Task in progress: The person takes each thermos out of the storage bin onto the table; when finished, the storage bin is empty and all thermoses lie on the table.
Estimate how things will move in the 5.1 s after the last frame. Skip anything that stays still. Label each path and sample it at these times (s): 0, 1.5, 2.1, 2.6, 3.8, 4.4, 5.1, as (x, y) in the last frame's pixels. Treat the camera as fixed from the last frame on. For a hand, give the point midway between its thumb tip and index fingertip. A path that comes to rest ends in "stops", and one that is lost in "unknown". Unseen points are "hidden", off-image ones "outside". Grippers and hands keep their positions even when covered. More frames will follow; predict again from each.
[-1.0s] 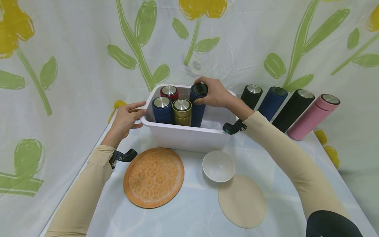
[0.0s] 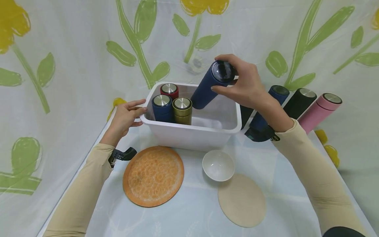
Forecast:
navy thermos with dark lid: (211, 86) (271, 87) (281, 98) (265, 114) (252, 122) (254, 120) (254, 120)
right hand: (214, 74) (287, 82) (296, 91) (273, 102) (255, 106) (258, 99) (223, 100)

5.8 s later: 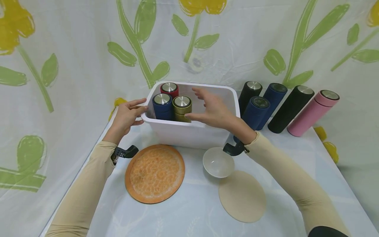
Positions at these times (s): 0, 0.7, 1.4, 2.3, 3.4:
gold thermos: (182, 110) (182, 109) (185, 109) (194, 103) (219, 92)
right hand: (188, 102) (177, 104) (179, 104) (190, 94) (227, 83)

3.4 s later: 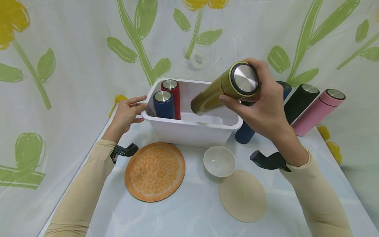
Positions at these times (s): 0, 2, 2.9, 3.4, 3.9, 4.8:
gold thermos: (222, 90) hidden (316, 120) (300, 121) (287, 124) (278, 121)

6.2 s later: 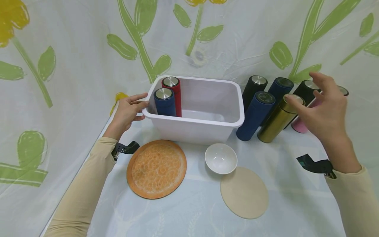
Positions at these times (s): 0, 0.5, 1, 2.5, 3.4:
right hand: (299, 85) (270, 90) (239, 98) (193, 83) (179, 81)

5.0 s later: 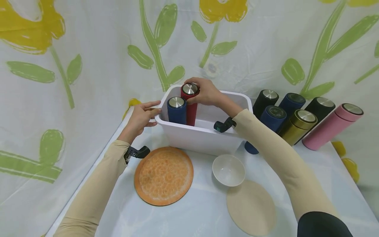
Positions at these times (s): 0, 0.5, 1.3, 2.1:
red thermos: hidden (198, 100) (212, 103) (238, 117)

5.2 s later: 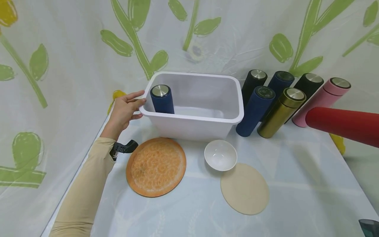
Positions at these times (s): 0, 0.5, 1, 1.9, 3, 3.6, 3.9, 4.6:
red thermos: hidden hidden (320, 126) (307, 121) (305, 117) stops

